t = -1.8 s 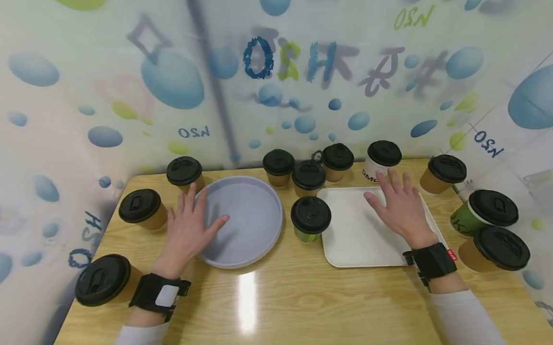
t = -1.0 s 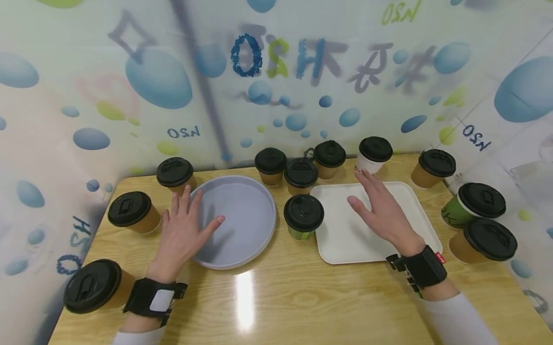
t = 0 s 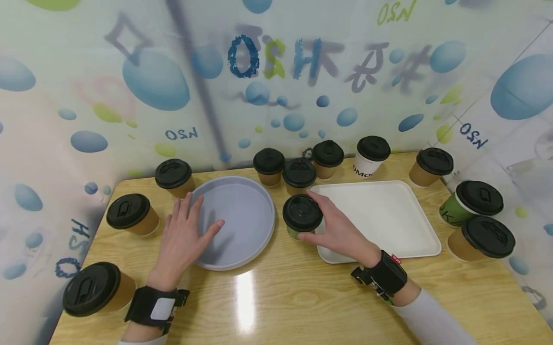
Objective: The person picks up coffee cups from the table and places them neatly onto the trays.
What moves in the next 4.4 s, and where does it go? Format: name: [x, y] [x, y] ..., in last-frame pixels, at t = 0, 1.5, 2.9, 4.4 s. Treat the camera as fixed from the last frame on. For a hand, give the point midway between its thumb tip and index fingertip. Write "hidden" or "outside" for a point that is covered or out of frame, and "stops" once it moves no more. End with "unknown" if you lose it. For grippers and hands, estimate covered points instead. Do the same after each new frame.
small green coffee cup with black lid: [302, 217] [331, 187] stops
left hand: [206, 211] [222, 215] [315, 253] [319, 259]
right hand: [298, 213] [331, 181] [381, 155] [372, 147]

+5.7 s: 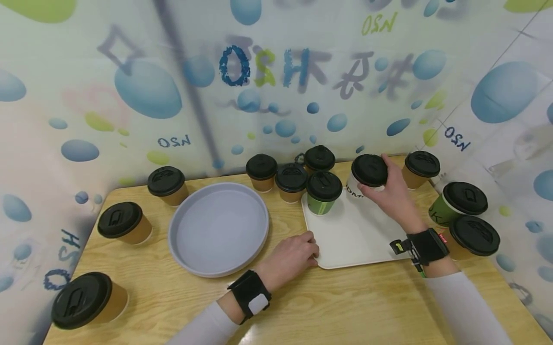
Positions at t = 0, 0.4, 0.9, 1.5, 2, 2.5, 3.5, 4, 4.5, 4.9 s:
white coffee cup with black lid: [366, 176] [357, 186] stops
brown coffee cup with black lid: [470, 237] [470, 237] [470, 237] [470, 237] [470, 237] [470, 237] [463, 236] [463, 237] [447, 221] [421, 201]
right hand: [369, 170] [359, 179] [357, 182] [358, 182] [376, 182] [423, 191] [458, 218] [463, 222] [446, 208] [417, 190]

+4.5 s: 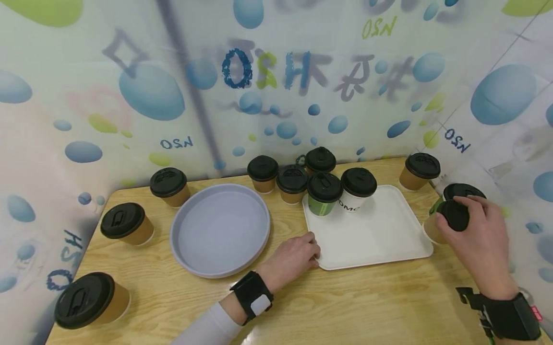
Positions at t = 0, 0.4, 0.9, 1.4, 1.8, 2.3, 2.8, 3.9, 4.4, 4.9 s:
brown coffee cup with black lid: [448, 221] [421, 202] [395, 189] [387, 188] [387, 187] [391, 187] [387, 185] stops
right hand: [446, 209] [418, 191] [391, 178] [382, 175] [381, 175] [393, 178] [434, 182] [473, 191] [459, 197] [462, 197]

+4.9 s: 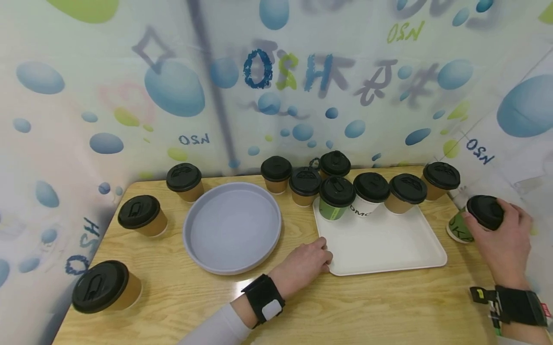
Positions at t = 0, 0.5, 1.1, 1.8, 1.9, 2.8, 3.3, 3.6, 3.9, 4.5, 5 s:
large green coffee cup with black lid: [476, 218] [475, 214] [451, 213] [414, 217] [409, 217] [354, 231] [348, 230] stops
right hand: [483, 209] [483, 205] [455, 206] [412, 212] [405, 214] [348, 229] [339, 230] [340, 231] [370, 214] [458, 172] [456, 163]

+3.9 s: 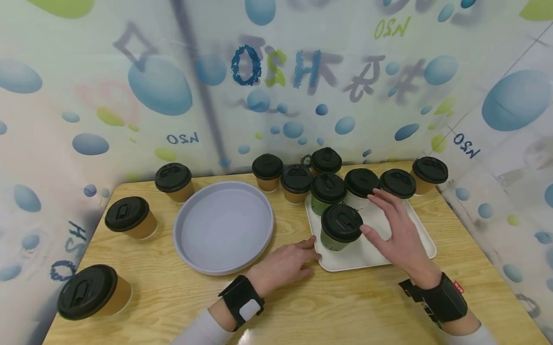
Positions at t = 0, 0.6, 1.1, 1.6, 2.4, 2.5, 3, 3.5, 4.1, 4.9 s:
brown coffee cup with black lid: [428, 175] [428, 175] [428, 175] [427, 176] [425, 175] [426, 175] [445, 174] [461, 171] [455, 181] [417, 210]
right hand: [361, 210] [446, 167] [444, 158] [432, 157] [424, 163] [425, 163] [446, 161] [465, 160] [457, 172] [414, 205]

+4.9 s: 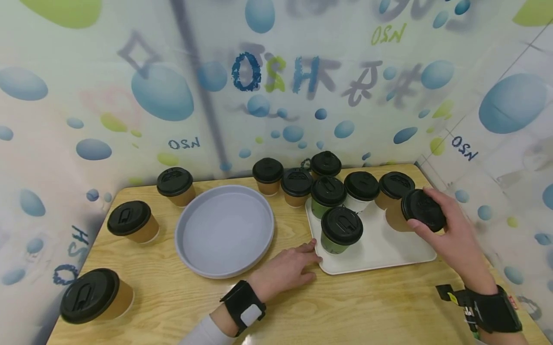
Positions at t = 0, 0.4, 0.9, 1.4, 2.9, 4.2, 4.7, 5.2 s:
brown coffee cup with black lid: [416, 211] [395, 221] [383, 228] [377, 228] stops
right hand: [413, 207] [391, 215] [376, 221] [370, 221] [386, 207] [319, 152] [312, 156] [311, 163]

